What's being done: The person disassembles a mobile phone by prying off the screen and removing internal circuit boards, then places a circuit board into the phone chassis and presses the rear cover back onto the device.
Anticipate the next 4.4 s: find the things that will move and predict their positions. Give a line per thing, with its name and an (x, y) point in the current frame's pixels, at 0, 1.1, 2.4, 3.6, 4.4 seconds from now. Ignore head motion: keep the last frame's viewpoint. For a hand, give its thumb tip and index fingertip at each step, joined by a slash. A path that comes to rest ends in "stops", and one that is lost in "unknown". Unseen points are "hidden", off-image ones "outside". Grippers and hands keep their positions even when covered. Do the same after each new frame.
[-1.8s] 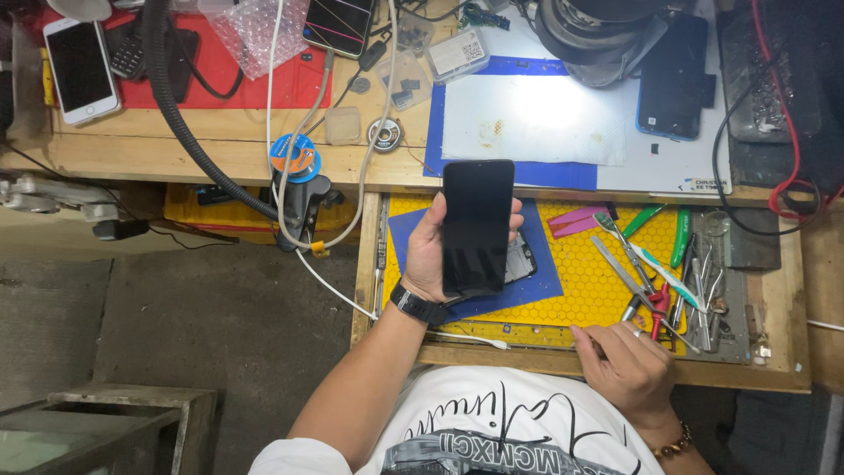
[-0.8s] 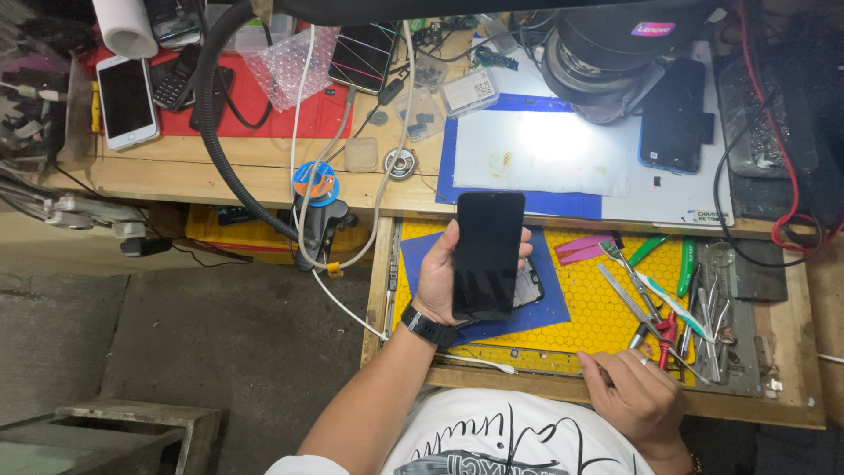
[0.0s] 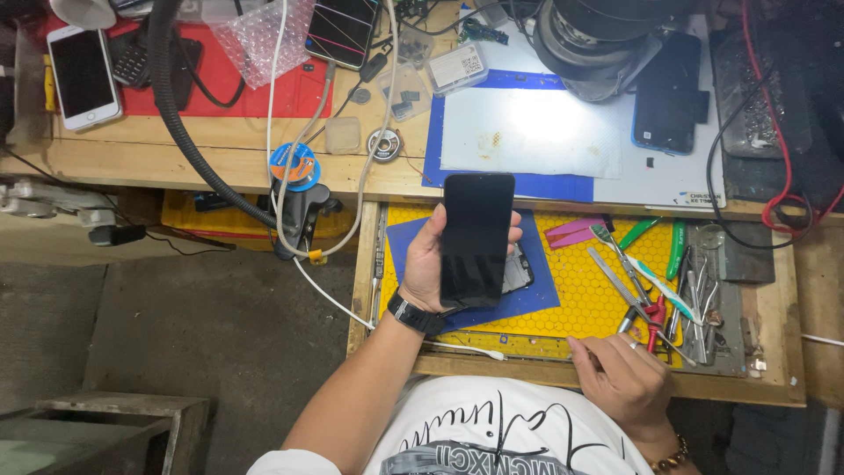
black realme smartphone with exposed back: (475, 239) (474, 239) (480, 240) (500, 240) (505, 255)
left hand: (437, 204)/(498, 197) (436, 203)/(497, 198) (441, 203)/(503, 196) (468, 228)/(520, 223) (467, 221)/(532, 231)
right hand: (572, 342)/(586, 348) (571, 342)/(585, 348) (529, 289)/(530, 267) (499, 283)/(515, 250) (530, 232)/(534, 228)

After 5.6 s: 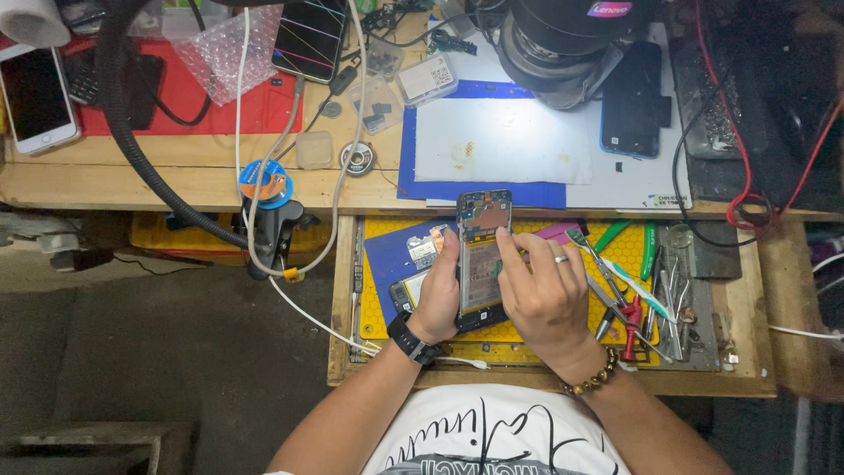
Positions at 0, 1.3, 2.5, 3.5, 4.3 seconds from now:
black realme smartphone with exposed back: (484, 260) (496, 226) (489, 229) (487, 200) (493, 201)
left hand: (448, 234)/(491, 230) (479, 234)/(488, 208) (453, 246)/(477, 229) (447, 218)/(472, 196) (468, 188)/(472, 171)
right hand: (511, 263)/(503, 229) (529, 239)/(523, 215) (522, 237)/(508, 229) (517, 207)/(502, 198) (505, 191)/(501, 170)

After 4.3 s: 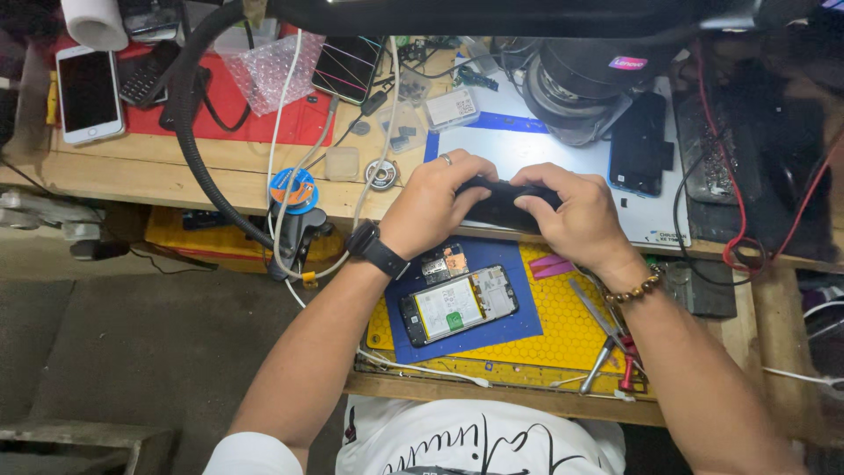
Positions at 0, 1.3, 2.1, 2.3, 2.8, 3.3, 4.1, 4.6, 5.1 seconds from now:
black realme smartphone with exposed back: (508, 207) (473, 298) stops
left hand: (485, 193)/(491, 176) (458, 281)/(460, 264) stops
right hand: (519, 199)/(517, 178) (486, 294)/(480, 274) stops

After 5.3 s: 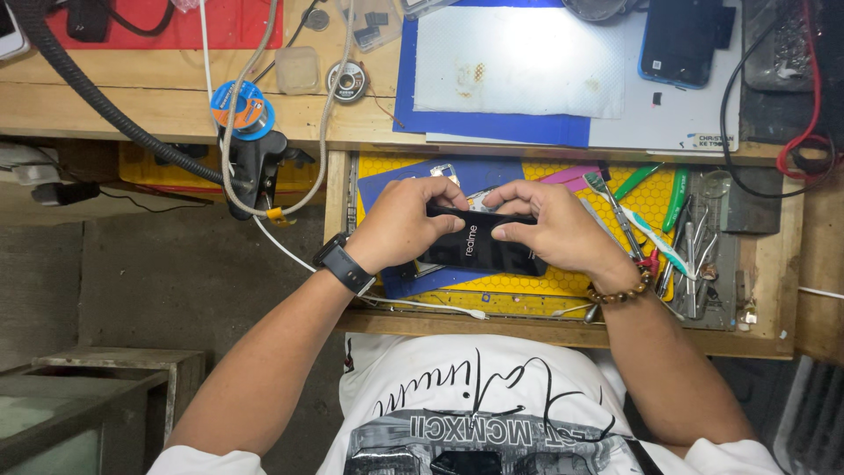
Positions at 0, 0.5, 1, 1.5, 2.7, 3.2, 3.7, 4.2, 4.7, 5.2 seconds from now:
right hand: (497, 235)/(486, 206) (514, 225)/(503, 204) stops

